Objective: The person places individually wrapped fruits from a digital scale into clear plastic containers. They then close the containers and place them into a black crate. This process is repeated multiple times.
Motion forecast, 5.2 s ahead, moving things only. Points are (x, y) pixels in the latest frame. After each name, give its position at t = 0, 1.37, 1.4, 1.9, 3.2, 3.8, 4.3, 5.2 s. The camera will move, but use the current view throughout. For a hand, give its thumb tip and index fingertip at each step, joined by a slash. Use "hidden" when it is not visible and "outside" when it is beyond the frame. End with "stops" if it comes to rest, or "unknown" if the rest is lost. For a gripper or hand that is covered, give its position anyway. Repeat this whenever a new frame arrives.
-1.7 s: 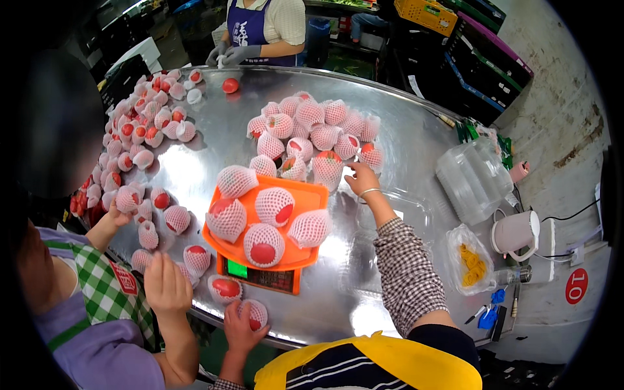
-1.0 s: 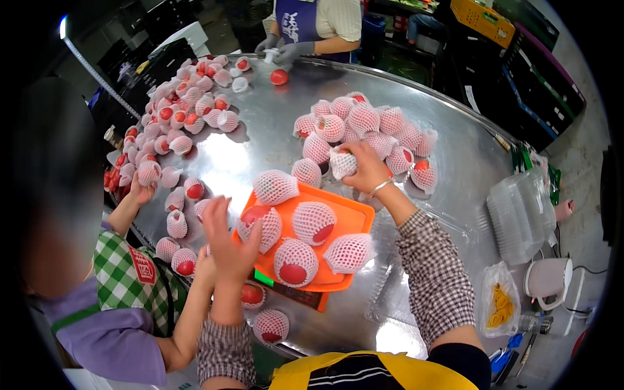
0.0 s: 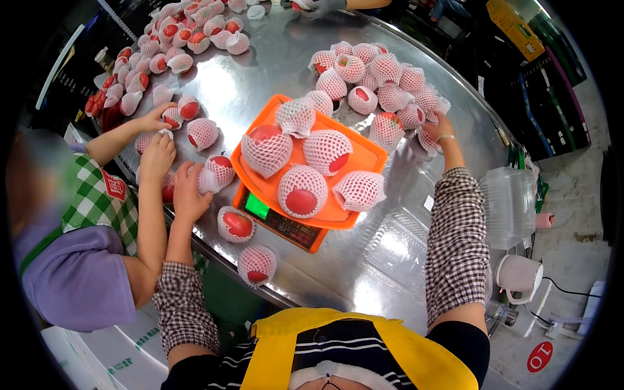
red fruit in foam net: (207, 180) (190, 165) (192, 163) stops
red fruit in foam net: (295, 116) (295, 116) (295, 116) (298, 113) (342, 282) (295, 276) (305, 294) (305, 294)
red fruit in foam net: (302, 191) (302, 191) (302, 191) (302, 191) (302, 191) (302, 191) (308, 190) (390, 225)
red fruit in foam net: hidden hidden hidden hidden (268, 170) (268, 170) (268, 170) (339, 232)
left hand: (204, 192)/(197, 165) (194, 176)/(187, 159) (197, 174)/(189, 157) (210, 171)/(195, 153) (248, 207)/(245, 193) (270, 279)/(279, 257) (273, 219)/(251, 187) (329, 233)/(351, 216)
right hand: (420, 122)/(430, 110) (410, 130)/(420, 125) (413, 131)/(424, 125) (315, 122)/(309, 92) (355, 288)/(342, 257) (296, 287)/(302, 259) (308, 220)/(309, 182) (383, 233)/(389, 216)

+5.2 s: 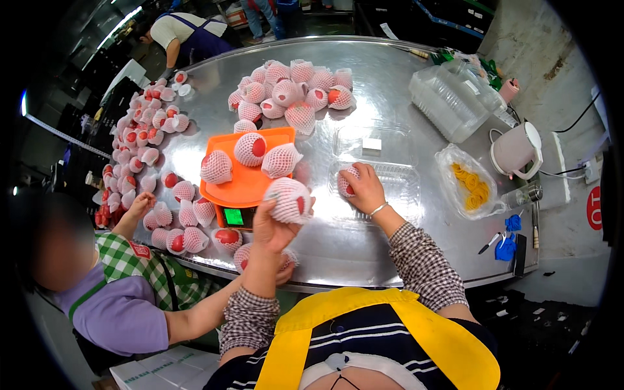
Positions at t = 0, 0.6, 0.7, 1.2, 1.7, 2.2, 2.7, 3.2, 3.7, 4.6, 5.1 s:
red fruit in foam net: (288, 200) (375, 190) (385, 193) (348, 206) (349, 208) (351, 210) stops
red fruit in foam net: (216, 167) (216, 167) (216, 167) (222, 169) (202, 156) (381, 197) (373, 212) (378, 214) (392, 215) stops
red fruit in foam net: (282, 160) (282, 160) (282, 160) (282, 160) (278, 164) (439, 192) (424, 192) (379, 187) (384, 189) stops
red fruit in foam net: (251, 149) (251, 149) (251, 149) (251, 149) (251, 149) (251, 149) (251, 149) (251, 149) (290, 147) (409, 200) (414, 188)
clear plastic clamshell container: (380, 185) (380, 185) (380, 185) (380, 185) (380, 185) (380, 185) (380, 185) (380, 185) (380, 185) (380, 185) (379, 204)
left hand: (269, 199)/(290, 183) (286, 196)/(275, 180) (236, 177)/(206, 159) (227, 172)/(215, 155) (185, 158)/(207, 143) (378, 214)/(378, 178) (376, 214)/(383, 202) (366, 212)/(367, 200) (303, 156)/(289, 133) (331, 212)/(329, 216) (334, 169)/(325, 173)
right hand: (349, 191)/(341, 173) (366, 211)/(372, 178) (375, 208)/(383, 180) (347, 219)/(353, 193) (285, 177)/(274, 146) (437, 190)/(439, 178) (416, 198)/(424, 180) (374, 195)/(388, 178) (389, 206)/(405, 178) (400, 215)/(411, 187) (406, 193)/(422, 177)

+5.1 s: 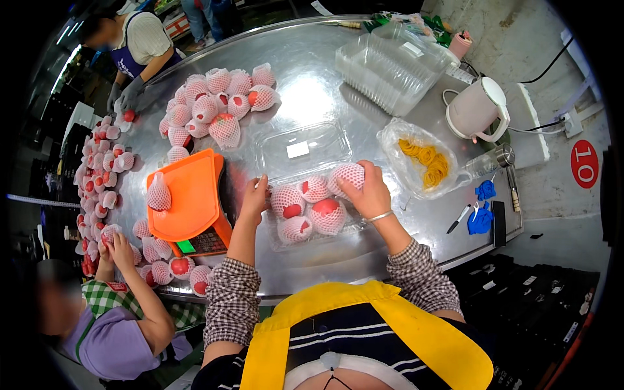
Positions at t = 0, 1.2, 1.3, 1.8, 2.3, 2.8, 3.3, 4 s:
red fruit in foam net: (287, 203) (287, 203) (287, 203) (287, 203) (287, 203) (282, 197) (283, 233) (288, 248)
red fruit in foam net: (294, 229) (294, 229) (294, 229) (294, 229) (294, 229) (293, 224) (303, 260) (314, 268)
red fruit in foam net: (328, 215) (328, 215) (328, 215) (328, 215) (328, 215) (323, 212) (327, 238) (339, 244)
red fruit in foam net: (314, 188) (314, 188) (314, 188) (314, 188) (314, 188) (309, 186) (304, 216) (313, 224)
red fruit in foam net: (346, 179) (340, 188) (341, 186) (343, 185) (348, 181) (340, 185) (329, 207) (337, 215)
clear plastic clamshell container: (314, 203) (314, 204) (314, 203) (310, 201) (320, 201) (313, 202) (312, 230) (324, 236)
left hand: (264, 175)/(261, 179) (237, 142)/(251, 140) (235, 141)/(249, 140) (241, 137)/(252, 138) (258, 197)/(259, 193) (268, 240)/(271, 240) (267, 266)/(263, 263) (313, 236)/(316, 215)
right hand: (337, 187)/(357, 164) (352, 201)/(335, 175) (350, 198)/(335, 170) (356, 193)/(335, 172) (397, 173)/(401, 159) (364, 213)/(364, 212) (371, 220)/(372, 220) (403, 187)/(403, 190)

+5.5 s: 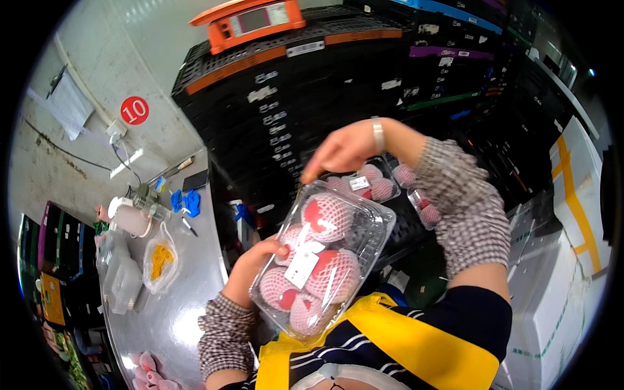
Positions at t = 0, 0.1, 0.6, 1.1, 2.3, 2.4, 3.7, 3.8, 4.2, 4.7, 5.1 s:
red fruit in foam net: (280, 288) (286, 272) (373, 197) hidden hidden hidden hidden hidden hidden hidden hidden
red fruit in foam net: (308, 314) (317, 299) (387, 219) hidden hidden hidden hidden hidden hidden hidden hidden
red fruit in foam net: (332, 275) (342, 260) (402, 201) hidden hidden hidden hidden hidden hidden hidden hidden
red fruit in foam net: (295, 244) (303, 231) (384, 179) hidden hidden hidden hidden hidden hidden hidden hidden
red fruit in foam net: (327, 216) (327, 204) (401, 171) hidden hidden hidden hidden hidden hidden hidden hidden
clear plastic clamshell container: (322, 258) (331, 244) (396, 188) (356, 196) hidden hidden hidden hidden hidden hidden hidden
clear plastic clamshell container: hidden hidden hidden hidden (122, 272) (122, 274) (169, 343) stops
red fruit in foam net: hidden hidden hidden hidden outside outside outside outside outside (191, 358) (176, 362)
red fruit in foam net: hidden hidden hidden hidden outside outside outside outside outside outside (190, 381)
yellow rubber band: (301, 187) (369, 192) hidden hidden hidden hidden hidden hidden hidden hidden hidden
left hand: (280, 249)/(301, 227) (291, 235)/(308, 213) (384, 181)/(385, 168) (385, 213)/(384, 201) (224, 354)/(214, 360) (224, 354)/(214, 361) outside outside outside outside (190, 388)/(188, 385)
right hand: (324, 172)/(304, 180) (397, 193)/(365, 190) (446, 254)/(433, 245) (422, 242)/(407, 230) (134, 282)/(136, 279) (133, 283)/(135, 279) outside outside outside/(166, 389) (199, 355)/(186, 362) (188, 362)/(174, 362)

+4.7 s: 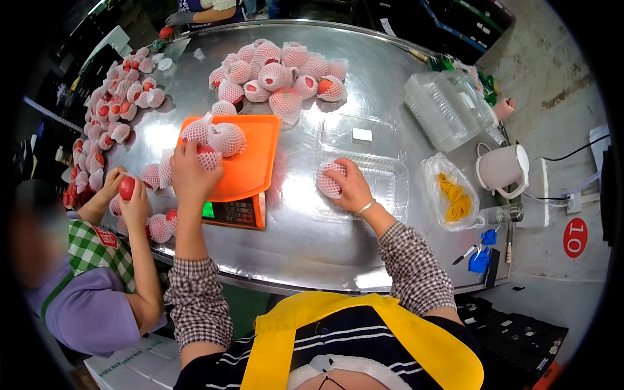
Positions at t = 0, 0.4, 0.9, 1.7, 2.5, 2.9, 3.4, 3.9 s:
red fruit in foam net: (331, 180) (337, 173) (338, 167) stops
red fruit in foam net: (206, 157) (306, 202) (358, 195) (367, 176) stops
red fruit in foam net: (227, 138) (227, 138) (227, 138) (227, 138) (239, 131) (334, 162) (329, 197) (320, 200)
red fruit in foam net: (198, 133) (198, 133) (198, 133) (198, 133) (209, 136) (272, 174) (270, 199) (269, 208)
red fruit in foam net: (168, 168) (168, 168) (168, 168) (179, 163) (185, 160) (246, 213) (246, 240) (247, 250)
left hand: (219, 165)/(201, 144) (297, 202)/(297, 177) (351, 187)/(345, 181) (190, 172)/(169, 152) (175, 168)/(193, 135) (219, 221)/(257, 172) (222, 249)/(254, 197) (219, 260)/(246, 204)
right hand: (331, 193)/(327, 172) (334, 202)/(339, 174) (347, 214)/(365, 178) (261, 159)/(254, 123) (238, 123)/(231, 123) (368, 146)/(322, 140) (337, 210)/(322, 189) (331, 204)/(319, 189)

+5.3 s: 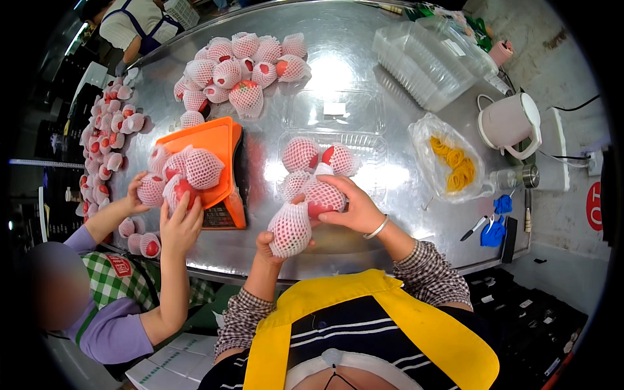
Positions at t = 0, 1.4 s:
red fruit in foam net: (324, 194) (360, 161)
red fruit in foam net: (290, 228) (307, 218)
left hand: (270, 235)/(303, 196) (311, 223)/(314, 199)
right hand: (322, 221)/(321, 177) (360, 179)/(361, 154)

